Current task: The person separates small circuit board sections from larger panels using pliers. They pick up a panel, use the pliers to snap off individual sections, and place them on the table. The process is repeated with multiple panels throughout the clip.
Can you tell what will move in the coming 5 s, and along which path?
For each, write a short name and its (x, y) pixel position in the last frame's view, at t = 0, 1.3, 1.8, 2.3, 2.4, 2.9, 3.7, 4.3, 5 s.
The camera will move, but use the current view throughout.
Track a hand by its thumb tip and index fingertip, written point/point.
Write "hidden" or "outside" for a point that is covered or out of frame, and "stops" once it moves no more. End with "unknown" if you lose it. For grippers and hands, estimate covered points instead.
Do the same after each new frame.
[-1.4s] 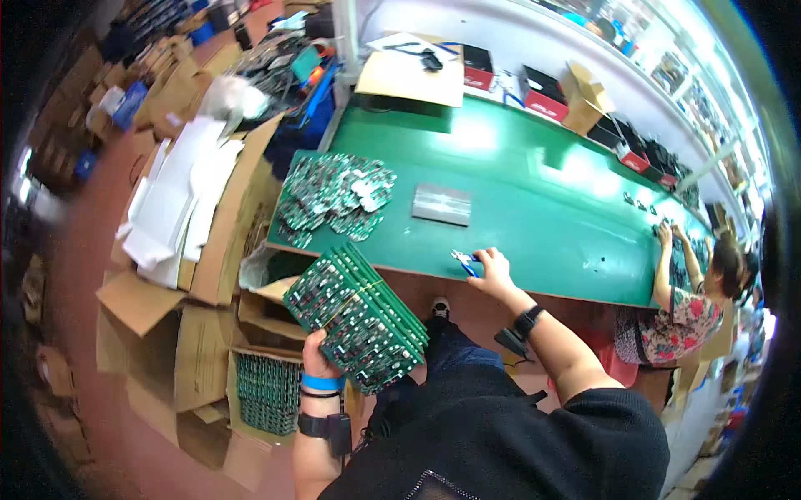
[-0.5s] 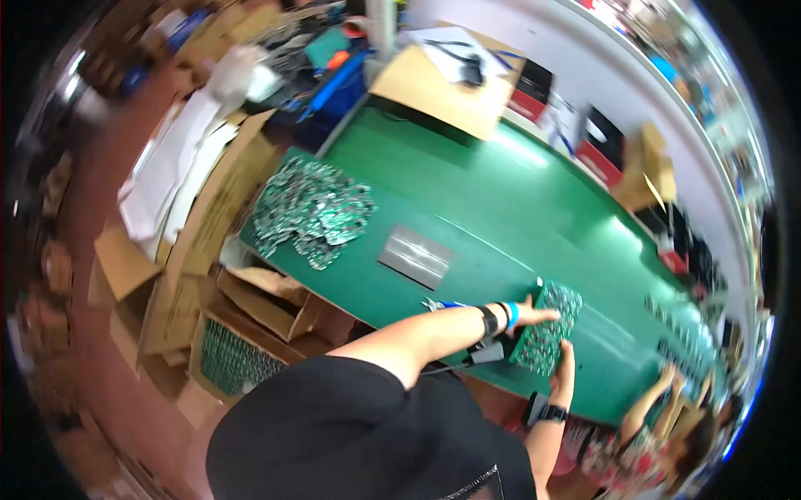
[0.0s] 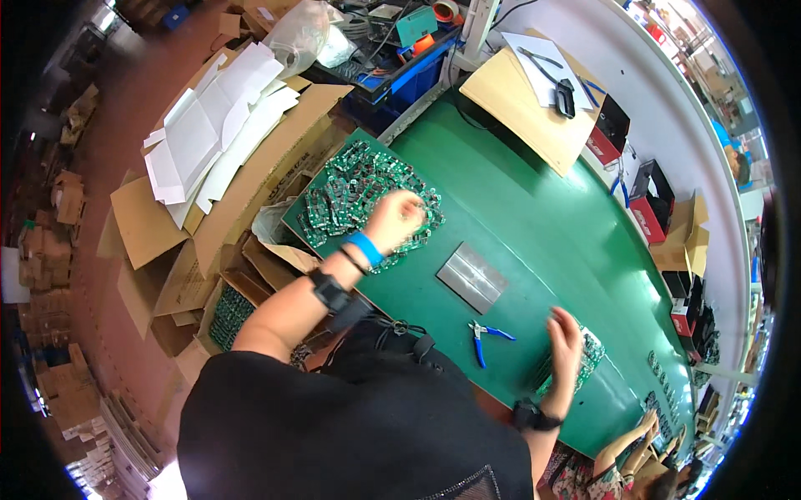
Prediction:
small green circuit board: hidden hidden hidden (523, 265) (546, 295) (638, 350) (665, 339) (642, 342) (653, 350)
small green circuit board: hidden hidden hidden hidden hidden hidden (643, 304) (656, 327) (656, 327)
small green circuit board: hidden (382, 180) (397, 189) (491, 266) (498, 273) (544, 280) (614, 313) (589, 278) (599, 275)
left hand: (422, 214)/(421, 205) (387, 194)/(388, 165) (384, 163)/(386, 150) (485, 257)/(504, 246) (492, 263)/(510, 254) (528, 267)/(537, 257) (608, 300)/(612, 290) (580, 269)/(579, 262) (592, 261)/(593, 258)
right hand: (551, 323)/(553, 311) (422, 246)/(411, 215) (434, 243)/(437, 224) (502, 268)/(512, 251) (537, 287)/(538, 277) (641, 350)/(641, 351) (607, 289)/(599, 286) (629, 337)/(638, 335) (619, 302)/(627, 292)

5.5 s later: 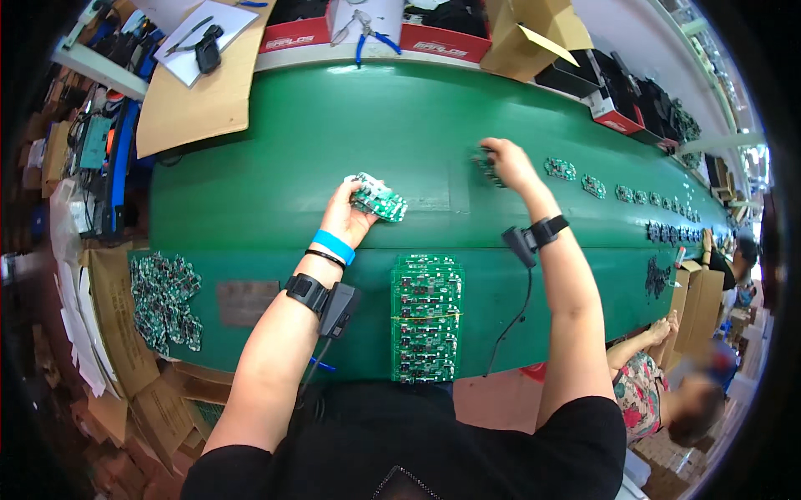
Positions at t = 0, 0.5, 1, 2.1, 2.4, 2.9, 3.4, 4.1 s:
small green circuit board: (486, 166) (504, 162) (504, 162) (521, 158) (516, 162) stops
small green circuit board: (382, 200) (382, 178) (427, 158) (427, 158) (439, 160) (458, 159) stops
small green circuit board: (377, 196) (378, 181) (354, 173) (385, 146) (376, 155) stops
small green circuit board: hidden hidden hidden hidden hidden hidden (188, 272) (212, 276)
left hand: (359, 180)/(363, 177) (381, 181)/(376, 163) (349, 177)/(345, 156) (379, 160)/(369, 131) (314, 220)/(311, 201) (168, 298)/(166, 295) (187, 303)/(161, 275) (191, 316)/(198, 313)
right hand: (493, 155)/(482, 141) (396, 204)/(400, 180) (494, 165)/(508, 133) (517, 160)/(526, 149) (467, 167)/(465, 141) (568, 223)/(564, 213) (226, 293)/(211, 264) (230, 277)/(220, 246)

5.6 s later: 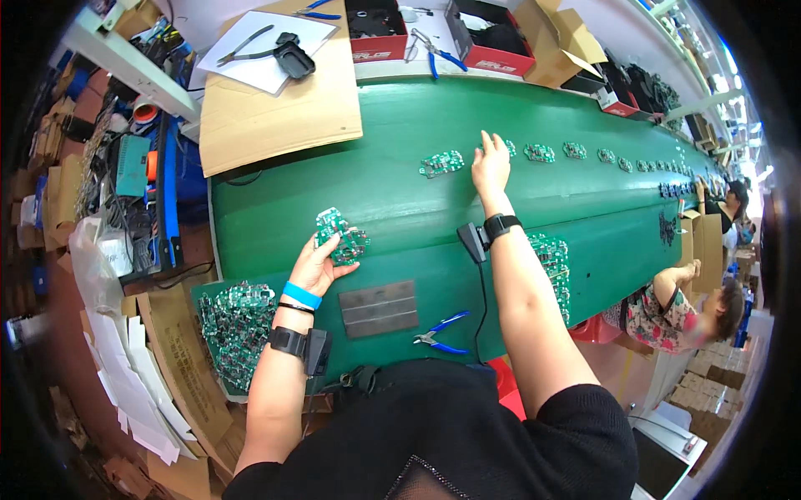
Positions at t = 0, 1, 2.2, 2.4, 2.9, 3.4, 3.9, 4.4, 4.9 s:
small green circuit board: (333, 230) (365, 218) (406, 179) (483, 153) stops
small green circuit board: (349, 245) (360, 232) (335, 189) (426, 165) stops
small green circuit board: hidden hidden hidden (263, 295) (269, 289) (272, 202) (353, 175) stops
small green circuit board: hidden hidden hidden hidden hidden hidden (248, 279) (255, 281) (286, 190)
left hand: (337, 235)/(342, 225) (348, 208)/(359, 213) (305, 212)/(308, 185) (256, 273)/(253, 271) (266, 302)/(263, 277) (265, 188)/(261, 198) (248, 234)/(240, 237) (262, 294)/(257, 280) (283, 291)/(280, 277)
right hand: (475, 151)/(484, 136) (362, 200)/(359, 191) (402, 196)/(404, 166) (398, 244)/(405, 246) (383, 278)/(386, 275) (394, 281)/(395, 279) (408, 275)/(407, 272) (395, 283)/(395, 281) (476, 316)/(483, 306)

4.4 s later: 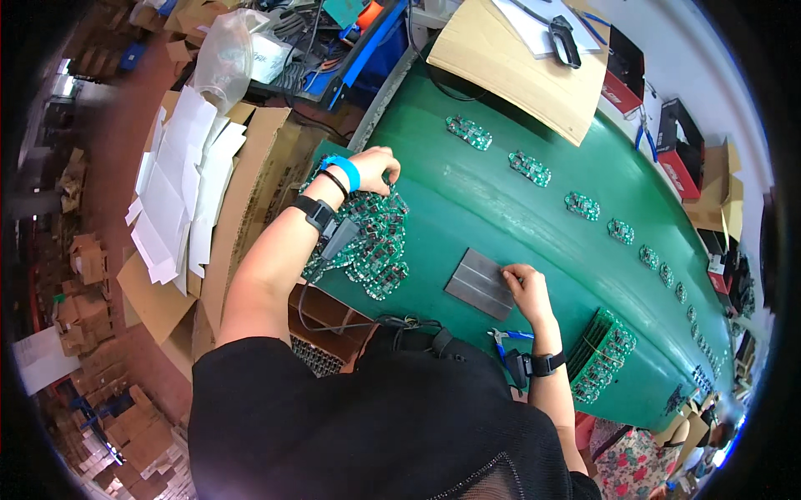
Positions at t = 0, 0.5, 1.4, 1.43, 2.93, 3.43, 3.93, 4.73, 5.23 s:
stack of green circuit board panels: (602, 355) (602, 355) (596, 358) (595, 357) (580, 349) (578, 347) (585, 357) (590, 350) (584, 354)
blue-handled cutting pliers: (503, 340) (503, 340) (621, 388) (620, 377) (538, 347) (541, 344) (506, 335) (520, 350) (520, 350)
yellow rubber band: hidden hidden hidden hidden (606, 398) (606, 398) (606, 398) (606, 398) (555, 349)
small green circuit board: (386, 179) (494, 148) stops
left hand: (387, 195)/(390, 179) (425, 209)/(428, 194) (593, 327)/(573, 322) (594, 324)/(573, 322) (568, 331)/(592, 285) (565, 329)/(591, 284) (568, 333)/(584, 315) (570, 321)/(567, 315) (541, 311)/(549, 304)
right hand: (507, 274)/(507, 272) (539, 347)/(549, 343) (602, 385)/(603, 379) (608, 377)/(606, 373) (541, 350)/(530, 328) (542, 348)/(531, 335) (500, 343)/(522, 329) (568, 349)/(580, 349) (572, 367)/(587, 359)

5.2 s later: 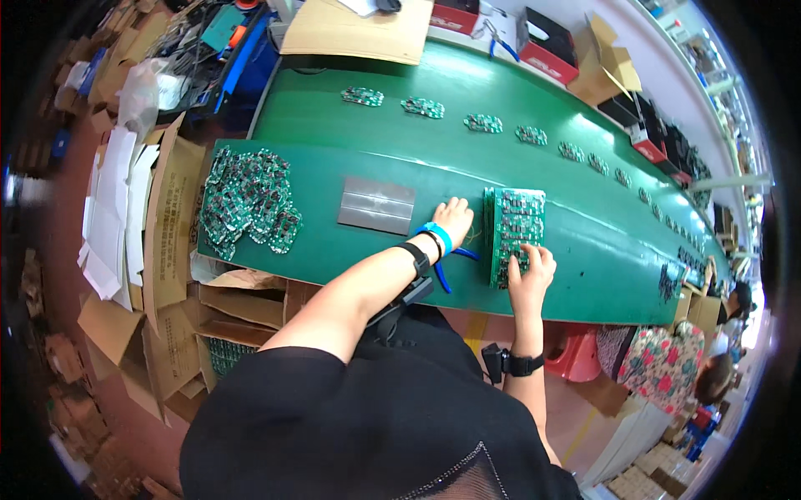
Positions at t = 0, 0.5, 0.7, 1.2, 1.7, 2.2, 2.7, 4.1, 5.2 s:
blue-handled cutting pliers: (447, 262) (447, 262) (447, 262) (447, 262) (447, 262) (446, 258) (446, 254) (358, 158) (366, 160)
single green circuit board panel: hidden hidden hidden hidden (537, 229) (432, 212) (331, 201) (317, 190) (318, 193)
yellow rubber band: (472, 234) (338, 270) (261, 312) hidden hidden hidden hidden hidden hidden
left hand: (461, 227)/(465, 218) (355, 254)/(353, 252) (262, 297)/(264, 295) (233, 261)/(238, 263) (259, 261)/(269, 262) (387, 202)/(399, 190) (310, 194)/(318, 179) (287, 168)/(319, 158) (293, 172)/(322, 160)
right hand: (514, 260)/(525, 245) (523, 263)/(526, 252) (518, 254)/(516, 249) (513, 250)/(511, 246) (513, 263)/(556, 225) (465, 254)/(431, 230) (451, 287)/(464, 244) (380, 188)/(380, 135) (386, 190)/(387, 134)

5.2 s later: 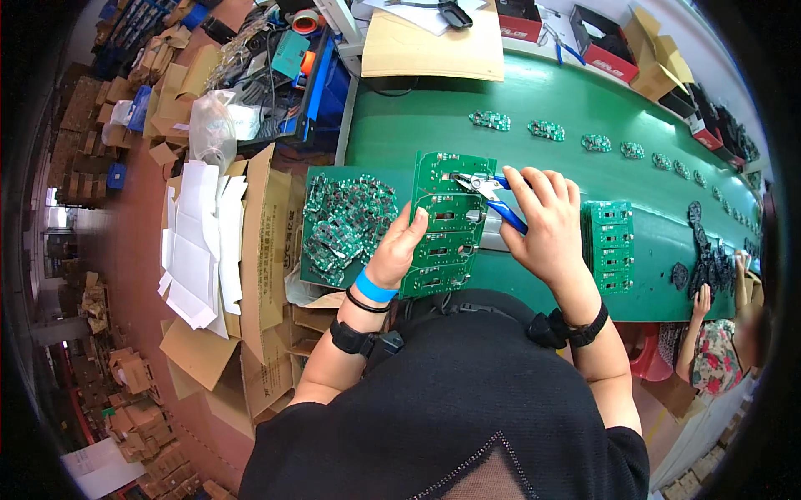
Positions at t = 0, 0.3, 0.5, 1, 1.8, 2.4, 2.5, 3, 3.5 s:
blue-handled cutting pliers: (489, 191) (489, 189) (489, 190) (499, 202) (512, 194) (462, 205) (464, 204) (464, 203) (494, 190)
single green circuit board panel: (448, 225) (448, 224) (449, 224) (419, 222) (416, 208) (427, 209) (429, 209) (428, 209) (410, 216)
left hand: (424, 207)/(446, 192) (421, 203)/(445, 192) (421, 202)/(444, 191) (376, 195)/(424, 181) (369, 184)/(427, 170) (385, 187)/(430, 175) (387, 187)/(431, 176) (389, 185)/(431, 174) (360, 188)/(419, 175)
right hand: (512, 220)/(512, 169) (511, 217)/(512, 170) (511, 215)/(510, 172) (514, 227)/(515, 190) (526, 223)/(527, 176) (491, 230)/(483, 180) (492, 231)/(484, 180) (493, 229)/(485, 181) (514, 217)/(513, 175)

